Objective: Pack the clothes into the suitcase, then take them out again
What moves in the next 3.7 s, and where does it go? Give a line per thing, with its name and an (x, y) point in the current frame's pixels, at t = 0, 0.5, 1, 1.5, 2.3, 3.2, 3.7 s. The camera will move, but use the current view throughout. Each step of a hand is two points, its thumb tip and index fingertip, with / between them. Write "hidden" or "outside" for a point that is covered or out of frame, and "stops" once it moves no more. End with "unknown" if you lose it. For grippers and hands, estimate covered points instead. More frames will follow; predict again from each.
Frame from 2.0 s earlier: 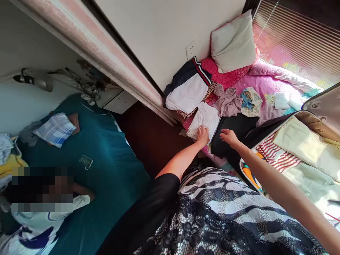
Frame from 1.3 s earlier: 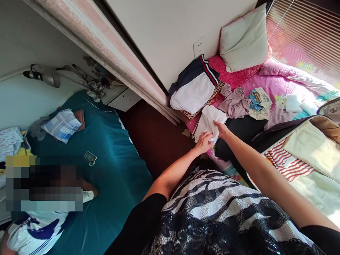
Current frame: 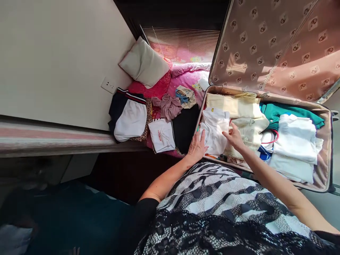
white shirt with red lettering: (161, 135) (161, 135) (161, 135) (163, 134) (182, 139) (276, 155) (285, 160)
left hand: (208, 148)/(205, 131) (217, 148)/(217, 135) (171, 136)/(170, 132) (162, 142)/(159, 140) (162, 139)/(169, 130) (254, 141)/(253, 135) (256, 164)/(268, 159)
right hand: (220, 131)/(224, 123) (210, 128)/(208, 120) (211, 126)/(211, 118) (211, 125)/(211, 118) (189, 130)/(184, 121) (292, 153)/(291, 150) (294, 159)/(304, 153)

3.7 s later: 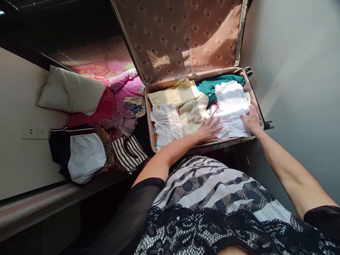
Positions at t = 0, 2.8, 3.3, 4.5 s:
white striped top with brown collar: (129, 152) (125, 142) (164, 130) (227, 94)
left hand: (216, 137)/(222, 127) (105, 164)/(107, 154) (149, 143)/(148, 131) (227, 114)/(227, 100)
right hand: (239, 118)/(244, 109) (121, 123)/(119, 139) (159, 128)/(163, 123) (226, 97)/(226, 91)

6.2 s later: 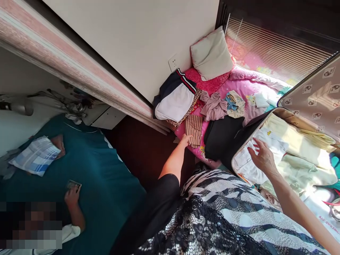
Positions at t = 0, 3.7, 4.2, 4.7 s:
brown striped garment: hidden (272, 136) (283, 150) (283, 150)
mauve garment: (214, 106) (215, 134) (227, 154) (248, 150)
right hand: (248, 147)/(250, 138) (260, 132)/(265, 126) (246, 128)/(220, 134) (288, 156)/(275, 134)

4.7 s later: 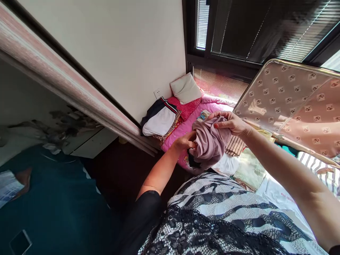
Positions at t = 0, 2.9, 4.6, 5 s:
mauve garment: (209, 140) hidden (279, 144) (260, 169)

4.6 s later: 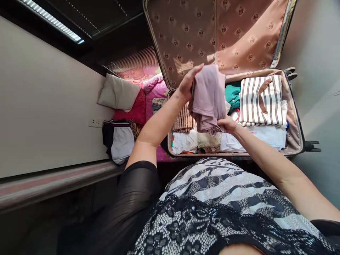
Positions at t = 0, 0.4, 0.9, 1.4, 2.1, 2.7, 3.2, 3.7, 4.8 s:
mauve garment: (208, 98) (211, 129) (192, 136) (197, 133) stops
cream and blue patterned garment: (158, 105) (158, 105) (158, 105) (158, 105) (158, 105) (156, 105) (148, 87) (217, 99) (216, 97)
left hand: (198, 64)/(206, 63) (186, 117)/(191, 116) (171, 136)/(174, 134) (191, 146)/(187, 130) (165, 127)/(164, 123) (165, 108)/(163, 106) (141, 93)/(145, 88) (206, 97)/(203, 94) (156, 133)/(155, 136)
right hand: (214, 124)/(210, 116) (230, 136)/(223, 131) (209, 136)/(204, 131) (201, 146)/(195, 135) (187, 139)/(182, 131) (189, 140)/(186, 134) (184, 141)/(182, 133) (198, 141)/(195, 130) (202, 134)/(203, 125)

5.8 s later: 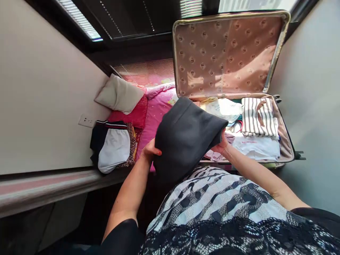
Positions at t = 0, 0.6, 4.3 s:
black folded garment: (186, 139) (226, 128) (240, 130)
navy and white jacket: (110, 146) (110, 146) (201, 127)
left hand: (164, 146)/(168, 134) (209, 125)/(204, 113) unknown
right hand: (218, 125)/(197, 129) (259, 146)/(262, 137) (217, 135)/(219, 127)

